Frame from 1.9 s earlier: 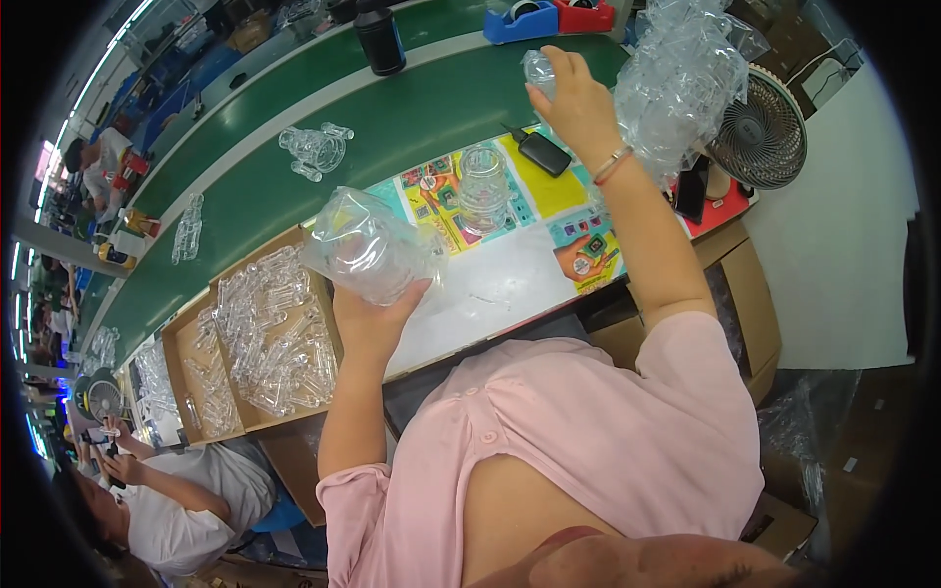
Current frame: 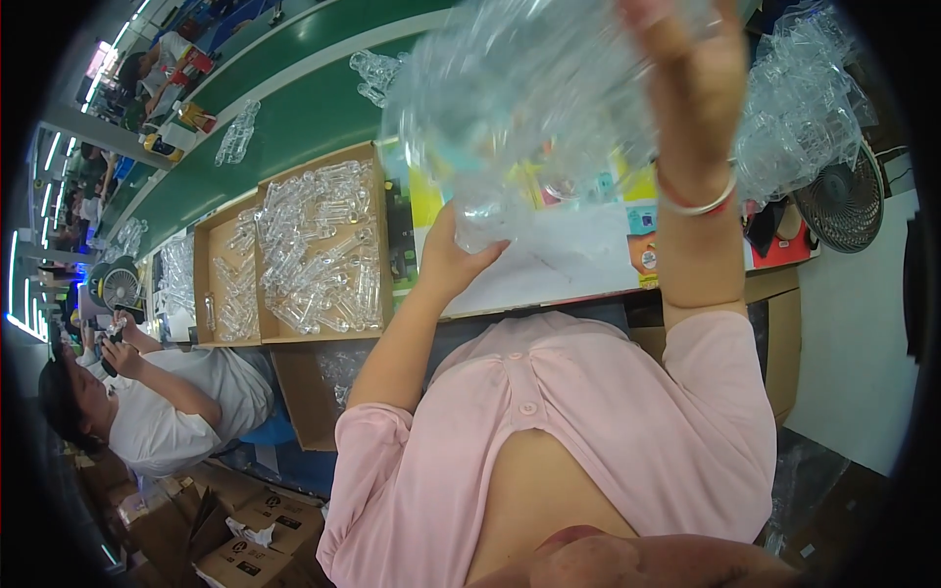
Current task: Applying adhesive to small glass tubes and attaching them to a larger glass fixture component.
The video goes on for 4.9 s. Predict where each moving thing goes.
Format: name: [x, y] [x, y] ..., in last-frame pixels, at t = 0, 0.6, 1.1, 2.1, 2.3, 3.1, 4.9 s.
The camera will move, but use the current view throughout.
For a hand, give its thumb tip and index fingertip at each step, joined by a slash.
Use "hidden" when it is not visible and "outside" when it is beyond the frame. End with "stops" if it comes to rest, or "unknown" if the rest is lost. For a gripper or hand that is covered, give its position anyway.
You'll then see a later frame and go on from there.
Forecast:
clear glass fixture body: [515, 88] [483, 142] stops
clear plastic wrapper: [485, 210] [492, 219] [485, 221] [489, 211] [783, 188] hidden hidden
left hand: [503, 246]/[472, 197] [501, 252]/[473, 205] [498, 265]/[465, 212] [361, 388]/[353, 373] [365, 370]/[361, 357] [386, 379]/[376, 367] [309, 293]/[304, 291]
right hand: [597, 42]/outside [478, 140]/[486, 101] [499, 104]/[492, 97] [474, 254]/[469, 191] [775, 223]/[831, 149] unknown

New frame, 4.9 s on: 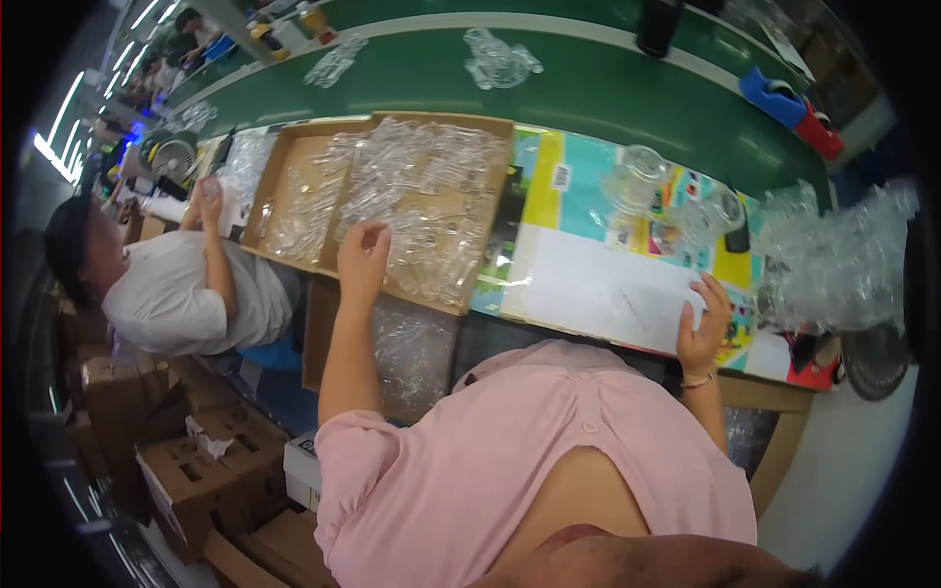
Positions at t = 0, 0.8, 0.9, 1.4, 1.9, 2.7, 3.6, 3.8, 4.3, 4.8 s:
black glue bottle: [737, 231] [737, 231] [737, 231] [744, 229] [778, 266] [792, 295] [820, 269] [789, 280] [765, 350] [765, 336]
small glass tube: hidden hidden hidden [562, 311] [585, 289] [587, 282] [665, 277] [658, 275] [656, 278] [652, 282]
left hand: [397, 237]/[391, 232] [424, 221]/[416, 201] [423, 207]/[407, 191] [552, 320]/[558, 298] [573, 290]/[581, 279] [579, 299]/[577, 277] [636, 319]/[639, 274] [635, 314]/[633, 270] [631, 325]/[629, 282] [624, 323]/[628, 285]
right hand: [692, 304]/[701, 283] [717, 299]/[742, 282] [733, 294]/[755, 280] [736, 237]/[752, 242] [774, 278]/[774, 276] [797, 323]/[781, 299] [851, 279]/[827, 247] [838, 287]/[812, 247] [751, 363]/[792, 316] [761, 340]/[778, 303]

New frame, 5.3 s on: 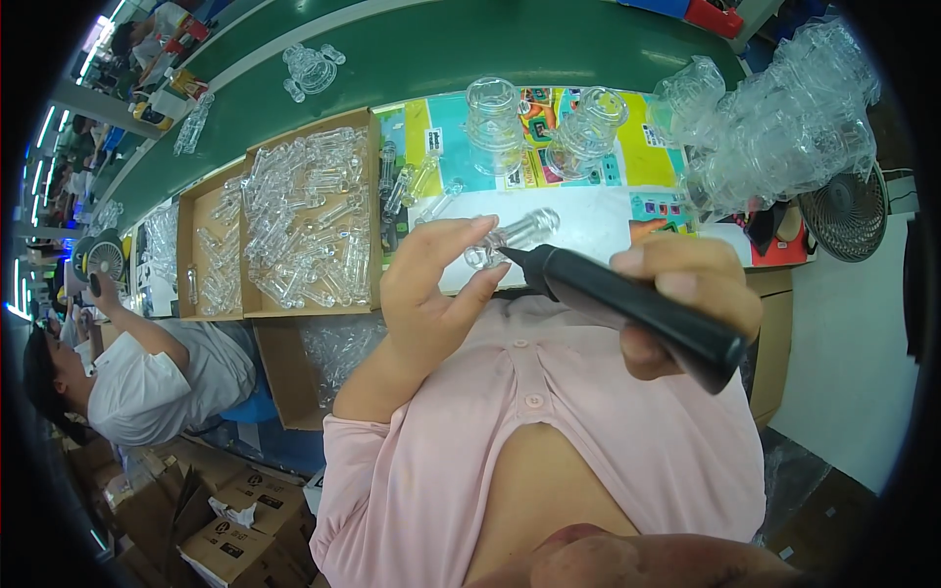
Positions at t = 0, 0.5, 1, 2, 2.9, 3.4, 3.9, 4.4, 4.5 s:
black glue bottle: [635, 307] [628, 352] [647, 289] [700, 173] [698, 187] [674, 177] [690, 261] [678, 226] [682, 246]
small glass tube: [512, 238] [510, 281] [505, 252] [494, 212] stops
small glass tube: hidden hidden hidden hidden [433, 248] [490, 233] [542, 217] [536, 219] [529, 218]
left hand: [496, 264]/[486, 227] [496, 284]/[480, 227] [500, 274]/[479, 231] [332, 227]/[325, 213] [434, 276]/[423, 249] [470, 264]/[455, 233] [526, 268]/[484, 242] [515, 269]/[486, 252] [512, 268]/[489, 251]
right hand: [604, 343]/[676, 274] [613, 342]/[668, 345] [635, 341]/[679, 260] [724, 162]/[705, 164] [724, 171]/[712, 186] [716, 162]/[681, 142] [686, 291]/[722, 208] [685, 232]/[688, 171] [684, 249]/[709, 183]

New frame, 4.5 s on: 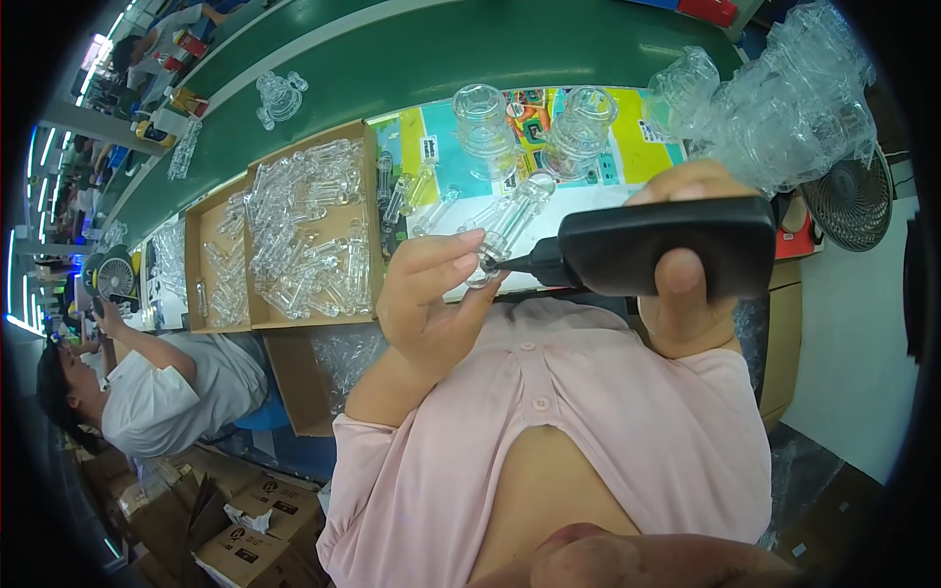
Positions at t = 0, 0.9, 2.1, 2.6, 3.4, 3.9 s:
black glue bottle: [659, 248] [645, 321] [651, 137] [640, 138] [589, 145] [527, 154]
small glass tube: [512, 226] [496, 266] [507, 249] [492, 234] [195, 326] [203, 347]
left hand: [499, 276]/[471, 262] [509, 288]/[484, 234] [490, 276]/[445, 234] [474, 262]/[427, 230] [194, 349]/[194, 358] [204, 355]/[204, 364]
right hand: [661, 251]/[685, 181] [633, 371]/[690, 296] [689, 128]/[659, 117] [675, 134]/[644, 118] [621, 139]/[589, 125] [556, 140]/[528, 134]

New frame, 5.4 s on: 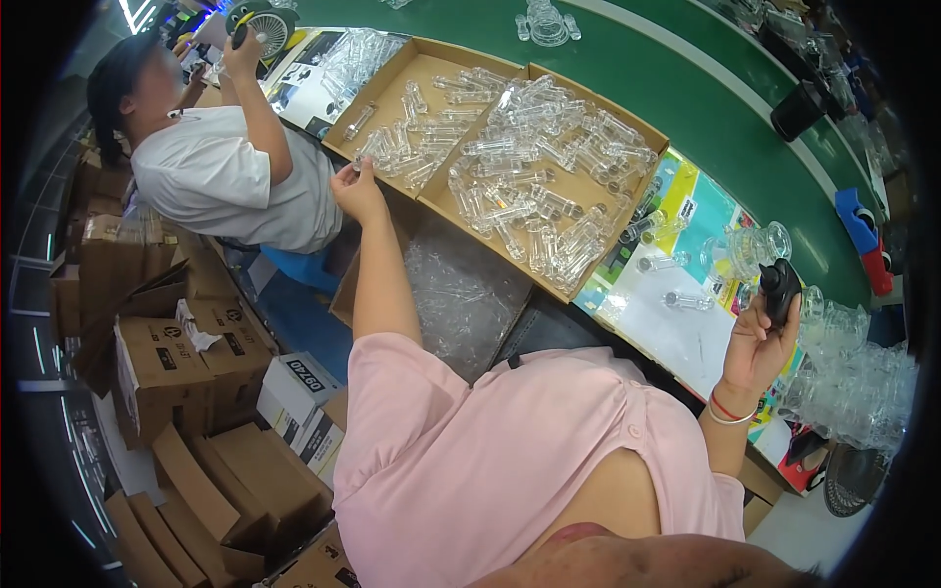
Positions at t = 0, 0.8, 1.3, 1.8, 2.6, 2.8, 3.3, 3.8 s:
black glue bottle: [779, 291] [780, 296] [779, 299] [786, 312] [799, 351] [800, 355] [823, 383] [822, 445]
small glass tube: [365, 154] [348, 169] [339, 150] [337, 153] hidden hidden hidden hidden
small glass tube: hidden hidden hidden hidden [586, 142] [676, 244] [768, 346] [780, 357]
left hand: [367, 155]/[354, 164] [357, 157]/[344, 168] [342, 156]/[330, 169] [330, 160]/[326, 172] [594, 166]/[591, 149] [682, 232]/[670, 204] [748, 359]/[769, 331] [752, 385]/[768, 349]
right hand: [798, 303]/[784, 276] [799, 305]/[782, 280] [798, 309]/[784, 284] [802, 320]/[791, 295] [814, 361]/[810, 339] [814, 363]/[810, 344] [841, 396]/[835, 370] [812, 463]/[843, 427]

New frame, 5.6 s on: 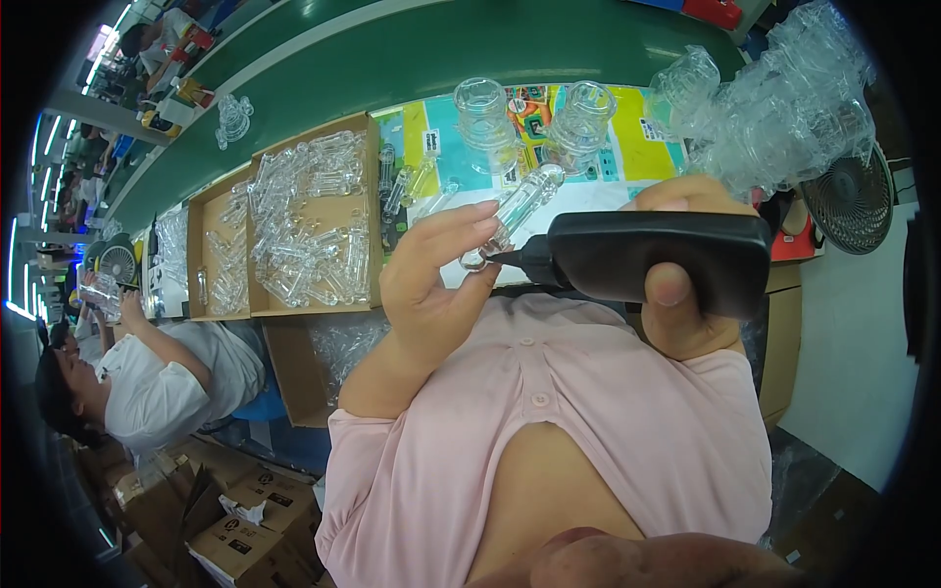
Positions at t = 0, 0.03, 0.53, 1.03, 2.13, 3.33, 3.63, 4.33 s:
black glue bottle: [651, 262] [652, 263] [645, 311] [650, 355] [674, 170] [637, 106] stops
small glass tube: [513, 216] [513, 216] [499, 227] [515, 287] [510, 250] [558, 236] [556, 228] [661, 221]
left hand: [494, 259]/[489, 225] [494, 259]/[489, 225] [492, 260]/[476, 228] [507, 289]/[490, 211] [512, 276]/[480, 220] [552, 225]/[550, 213] [553, 217]/[547, 210] [595, 172]/[561, 143]
right hand: [631, 271]/[650, 212] [629, 270]/[648, 211] [623, 328]/[667, 262] [632, 390]/[689, 333] [705, 147]/[678, 132] [637, 109]/[621, 105] [650, 149]/[625, 145] [685, 209]/[677, 181]

